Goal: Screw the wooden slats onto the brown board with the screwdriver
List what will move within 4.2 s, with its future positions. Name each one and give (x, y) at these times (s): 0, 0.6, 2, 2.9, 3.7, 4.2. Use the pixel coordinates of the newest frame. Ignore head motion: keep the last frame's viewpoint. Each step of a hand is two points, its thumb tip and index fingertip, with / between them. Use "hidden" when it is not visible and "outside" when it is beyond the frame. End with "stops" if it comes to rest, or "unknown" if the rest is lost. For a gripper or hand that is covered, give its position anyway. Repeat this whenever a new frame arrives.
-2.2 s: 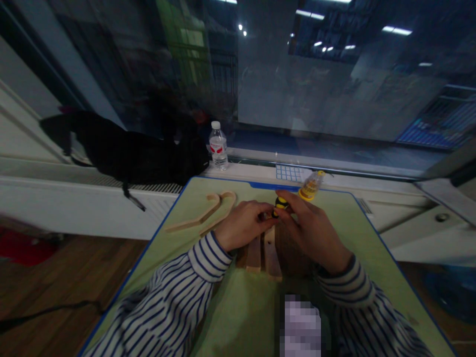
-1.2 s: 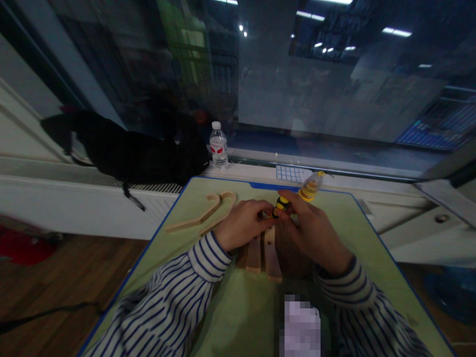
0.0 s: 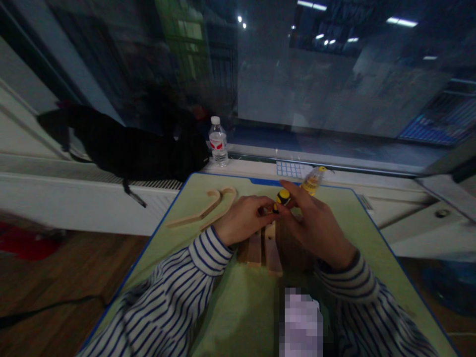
left hand: (277, 215)/(276, 214) (275, 216)/(280, 214) (263, 216)/(261, 218) (273, 230)/(256, 234) (275, 230)/(258, 232) (275, 218)/(266, 217)

